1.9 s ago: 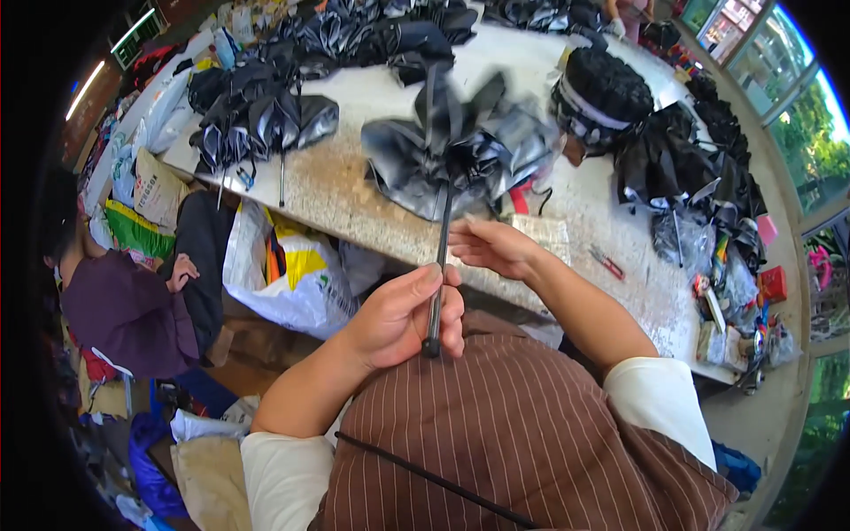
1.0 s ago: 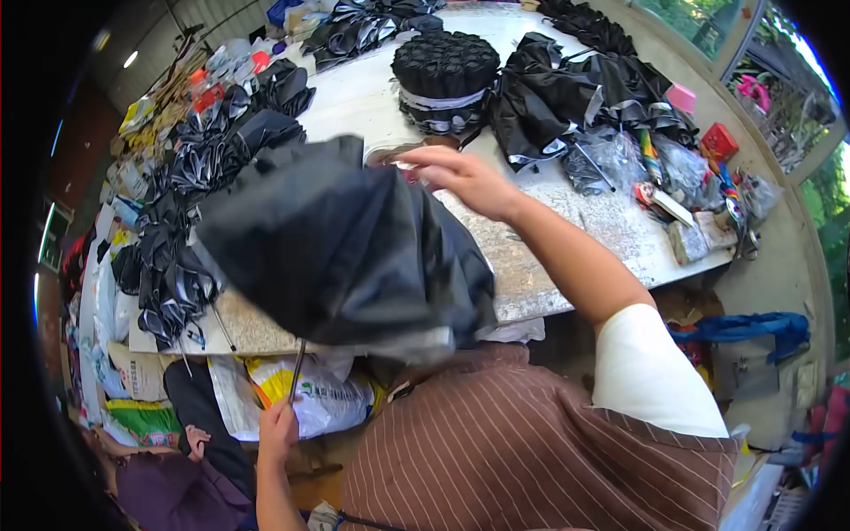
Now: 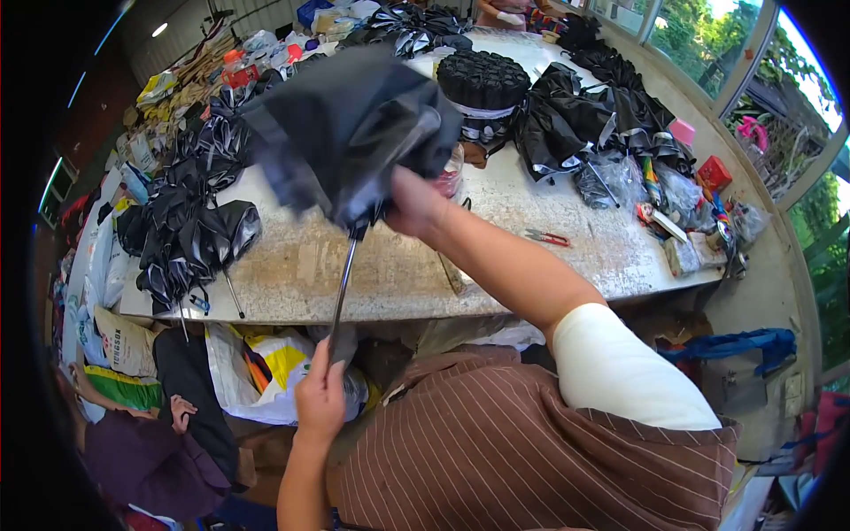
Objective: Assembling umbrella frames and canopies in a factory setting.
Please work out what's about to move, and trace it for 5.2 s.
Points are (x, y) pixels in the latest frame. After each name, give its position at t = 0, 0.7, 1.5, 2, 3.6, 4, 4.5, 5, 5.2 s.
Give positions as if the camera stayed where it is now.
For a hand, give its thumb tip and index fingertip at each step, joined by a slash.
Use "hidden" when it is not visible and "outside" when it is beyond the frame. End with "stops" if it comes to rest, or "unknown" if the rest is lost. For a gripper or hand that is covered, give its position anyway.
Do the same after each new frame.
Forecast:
black and silver folding umbrella: (352, 135) (384, 144) (558, 167) (542, 143) (532, 156) stops
black and silver folding umbrella: (215, 236) (215, 236) (221, 232) (218, 224) outside outside outside (302, 63) (294, 198)
left hand: (329, 371)/(317, 342) (390, 314)/(391, 299) (245, 309)/(230, 311) (254, 268)/(254, 273) (408, 241)/(431, 246) (433, 235)/(457, 243) (377, 321)/(416, 330) (351, 322)/(378, 318) (388, 303)/(409, 300)
right hand: (370, 158)/(354, 156) (413, 161)/(409, 130) (541, 141)/(552, 129) (543, 123)/(548, 111) (436, 14)/(423, 22) outside outside (346, 94)/(329, 116) (359, 223)/(348, 246)

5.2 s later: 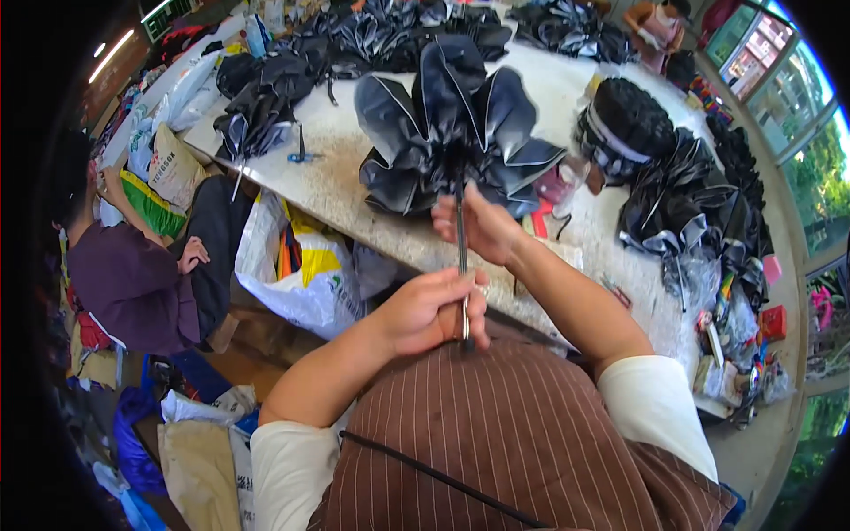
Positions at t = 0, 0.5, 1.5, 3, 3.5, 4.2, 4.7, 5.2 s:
black and silver folding umbrella: (454, 133) (470, 152) (425, 249) (376, 295) (471, 104) (623, 102) (696, 150) (681, 189)
left hand: (469, 278)/(489, 286) (419, 265)/(432, 265) (298, 366)/(306, 364) (308, 310)/(297, 297) (418, 281)/(416, 263) (358, 260)/(351, 247) (339, 210)/(332, 185) (259, 196)/(241, 191)
right hand: (472, 185)/(449, 200) (587, 223)/(576, 222) (511, 201)/(510, 204) (571, 252)/(537, 245) (573, 140)/(542, 130) (635, 175)/(632, 156) (704, 157)/(718, 158) (676, 211)/(691, 198)

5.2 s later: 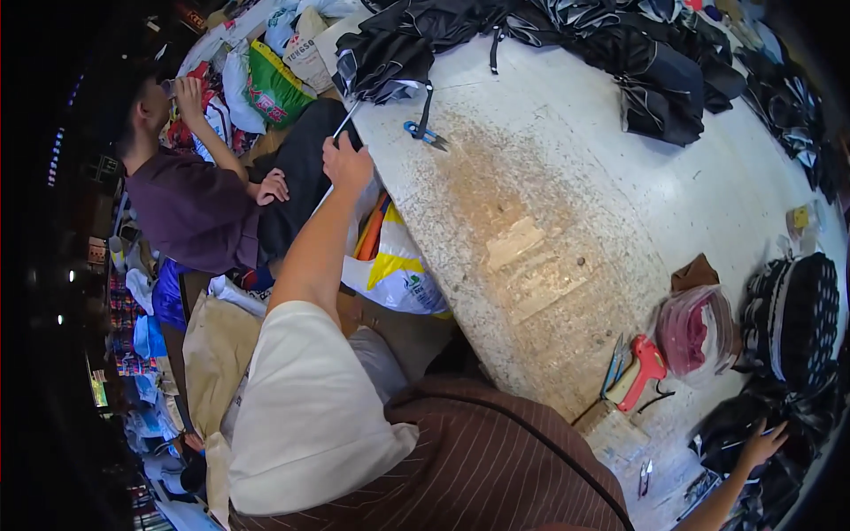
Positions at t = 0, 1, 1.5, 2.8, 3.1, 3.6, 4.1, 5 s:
black and silver folding umbrella: (784, 418) (756, 509) stops
black and silver folding umbrella: (385, 64) (813, 242) (817, 345) hidden hidden hidden hidden (815, 423)
left hand: (364, 149)/(344, 134) (676, 304)/(671, 292) (620, 435)/(621, 418) outside outside outside (388, 521)/outside (443, 519)/outside
right hand: (766, 421)/(785, 422) (781, 333)/(774, 286) (768, 403)/(767, 372) unknown

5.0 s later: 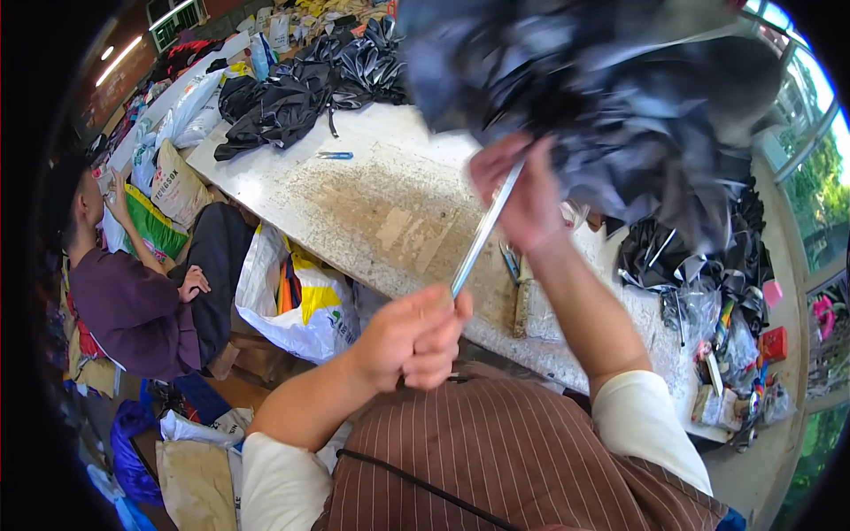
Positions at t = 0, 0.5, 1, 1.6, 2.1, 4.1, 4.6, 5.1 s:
black and silver folding umbrella: (591, 106) (435, 214) (445, 223) (435, 222) (423, 240) (415, 243) stops
red thread snips: (616, 327) (616, 327) (616, 327) (612, 322) (622, 306) (443, 334) stops
left hand: (446, 302)/(467, 313) (442, 304)/(457, 304) (427, 295)/(442, 291) (423, 313)/(445, 301) (440, 324)/(462, 321) (403, 349)/(409, 347) (395, 353)/(402, 351) (408, 346)/(415, 346)
right hand: (550, 135)/(528, 140) (523, 308)/(510, 310) (556, 304)/(548, 303) (618, 334)/(624, 314) (619, 319)/(616, 309) (442, 329)/(436, 336) (438, 329)/(434, 334) (436, 326)/(430, 332)

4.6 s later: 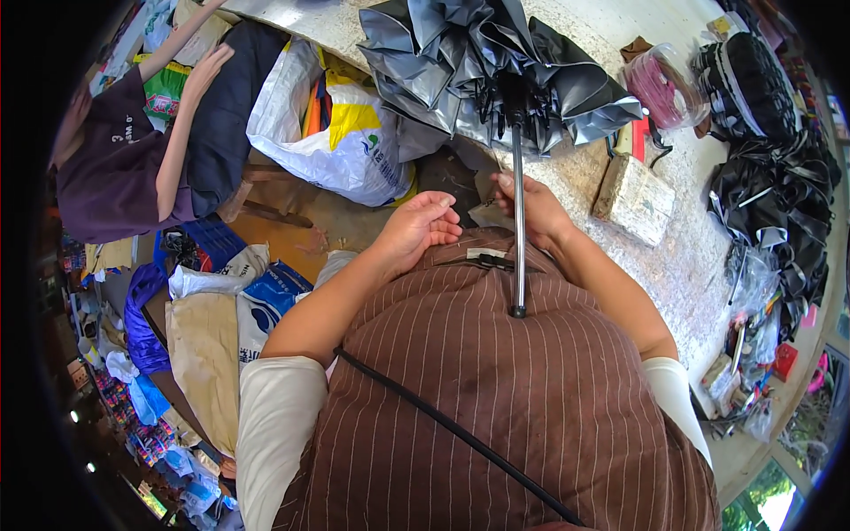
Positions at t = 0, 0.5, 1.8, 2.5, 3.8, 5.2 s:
black and silver folding umbrella: (491, 73) (495, 70) (502, 56) (498, 61) (675, 13) (710, 42)
red thread snips: (502, 189) (505, 196) (513, 202) (495, 188) (641, 195) hidden
left hand: (443, 200)/(451, 199) (464, 195)/(472, 197) (491, 140)/(492, 138) (442, 147)/(452, 150) (554, 111)/(581, 113) (539, 143)/(574, 142)
right hand: (503, 180)/(495, 185) (501, 176)/(490, 181) (520, 217)/(514, 214) (490, 168)/(480, 176) (641, 204)/(651, 190) (577, 194)/(574, 184)

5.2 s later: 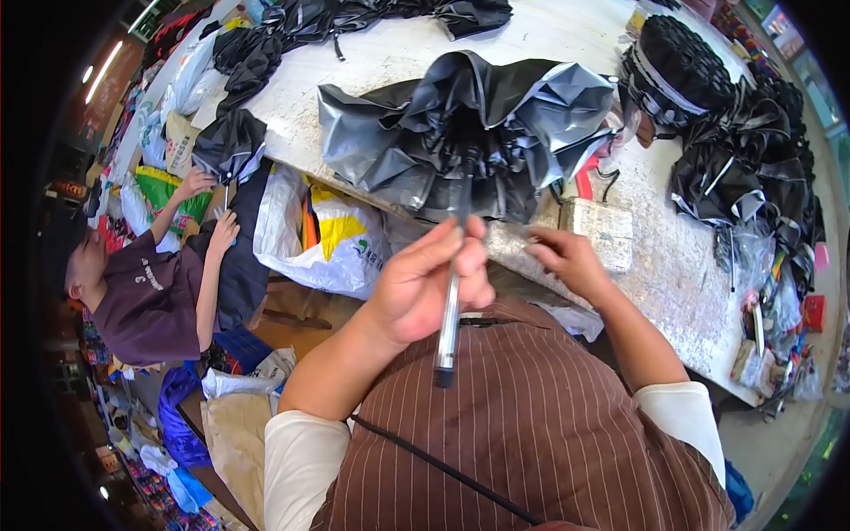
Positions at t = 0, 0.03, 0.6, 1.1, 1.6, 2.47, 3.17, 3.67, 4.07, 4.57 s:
black and silver folding umbrella: (465, 135) (476, 133) (540, 215) (391, 288) (378, 274) (519, 111) (755, 119) (712, 40) hidden hidden
black and silver folding umbrella: (473, 16) (473, 16) (473, 16) (473, 16) (473, 16) (473, 16) (473, 16) (473, 16) (476, 7) (476, 40)
left hand: (451, 235)/(479, 224) (448, 234)/(476, 222) (353, 261)/(363, 272) (298, 323)/(304, 328) (297, 309)/(295, 293) (420, 236)/(423, 202) (392, 156)/(388, 132) (377, 144)/(366, 126) stops
right hand: (533, 253)/(532, 244) (550, 251)/(549, 241) (640, 168)/(627, 144) (493, 203)/(476, 192) (510, 188)/(500, 176) (545, 151)/(582, 104) (732, 154)/(747, 148) (601, 42)/(596, 29) (499, 25)/outside (498, 85)/(496, 61)

